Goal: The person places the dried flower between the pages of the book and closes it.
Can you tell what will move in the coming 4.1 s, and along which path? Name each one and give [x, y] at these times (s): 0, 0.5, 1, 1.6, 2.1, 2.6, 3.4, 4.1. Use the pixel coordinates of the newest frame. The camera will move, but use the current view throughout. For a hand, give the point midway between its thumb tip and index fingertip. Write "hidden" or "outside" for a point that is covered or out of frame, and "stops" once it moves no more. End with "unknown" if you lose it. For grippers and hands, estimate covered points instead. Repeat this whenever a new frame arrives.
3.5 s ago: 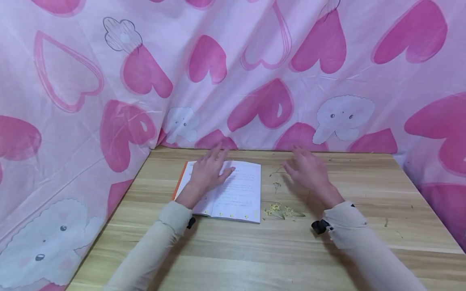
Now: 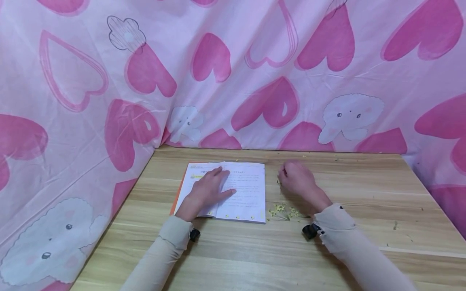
orange dried flower sprig: [269, 167] [246, 170] [240, 171] [242, 175] stops
left hand: [232, 182] [232, 182] [232, 182] [232, 183] [237, 182] [251, 193] [268, 202] [265, 202]
right hand: [283, 175] [260, 181] [252, 183] [258, 173] [261, 172] [260, 172] [261, 172] [265, 169]

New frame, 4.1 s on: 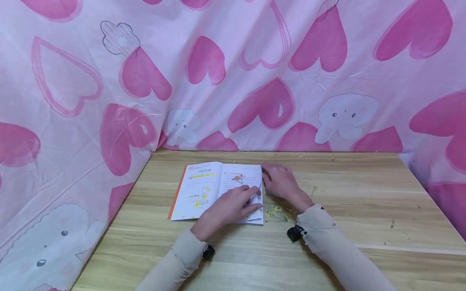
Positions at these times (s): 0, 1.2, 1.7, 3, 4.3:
left hand: [262, 203] [246, 184] [230, 179] [191, 184] [213, 191]

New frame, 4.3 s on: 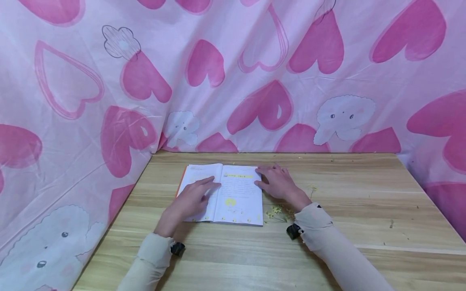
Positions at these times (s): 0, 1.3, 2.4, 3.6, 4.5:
small dried flower sprig: hidden [276, 188] [276, 188] [261, 183] [240, 184]
left hand: [213, 192] [225, 192] stops
right hand: [256, 177] [279, 183] [288, 193] [274, 190] [251, 191]

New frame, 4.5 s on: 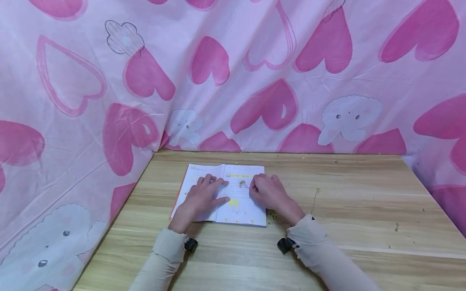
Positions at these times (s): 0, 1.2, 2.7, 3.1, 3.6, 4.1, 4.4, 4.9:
left hand: [229, 193] [228, 193] [267, 210] [264, 205] [252, 196] [245, 191] [238, 186] [217, 177]
right hand: [254, 191] [260, 179] [262, 177] [265, 174] [262, 177] stops

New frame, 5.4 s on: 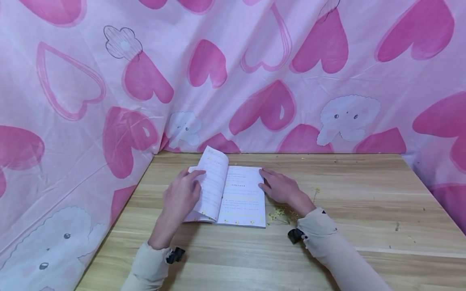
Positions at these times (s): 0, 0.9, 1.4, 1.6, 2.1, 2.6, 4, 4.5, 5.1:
yellow dried flower bunch: [280, 215] [280, 215] [280, 215] [280, 215] [280, 215] [280, 215] [279, 205] [278, 200] [278, 195]
left hand: [201, 179] [191, 193] [204, 195] [216, 185] [227, 189] stops
right hand: [261, 178] [261, 178] [261, 178] [261, 178] [262, 178] [270, 185] [282, 205] [285, 199] [285, 197]

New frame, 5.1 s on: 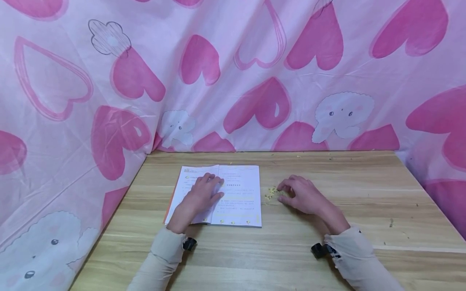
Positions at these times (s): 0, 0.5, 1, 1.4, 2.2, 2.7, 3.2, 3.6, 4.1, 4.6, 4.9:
yellow dried flower bunch: [274, 195] [279, 195] [283, 196] [281, 197] [282, 190] [277, 189] [256, 182] [243, 183] [236, 184] stops
right hand: [280, 196] [292, 196] [307, 211] [305, 208] [308, 200] [293, 195] [268, 194] [255, 193] [247, 192] [249, 189] [253, 181]

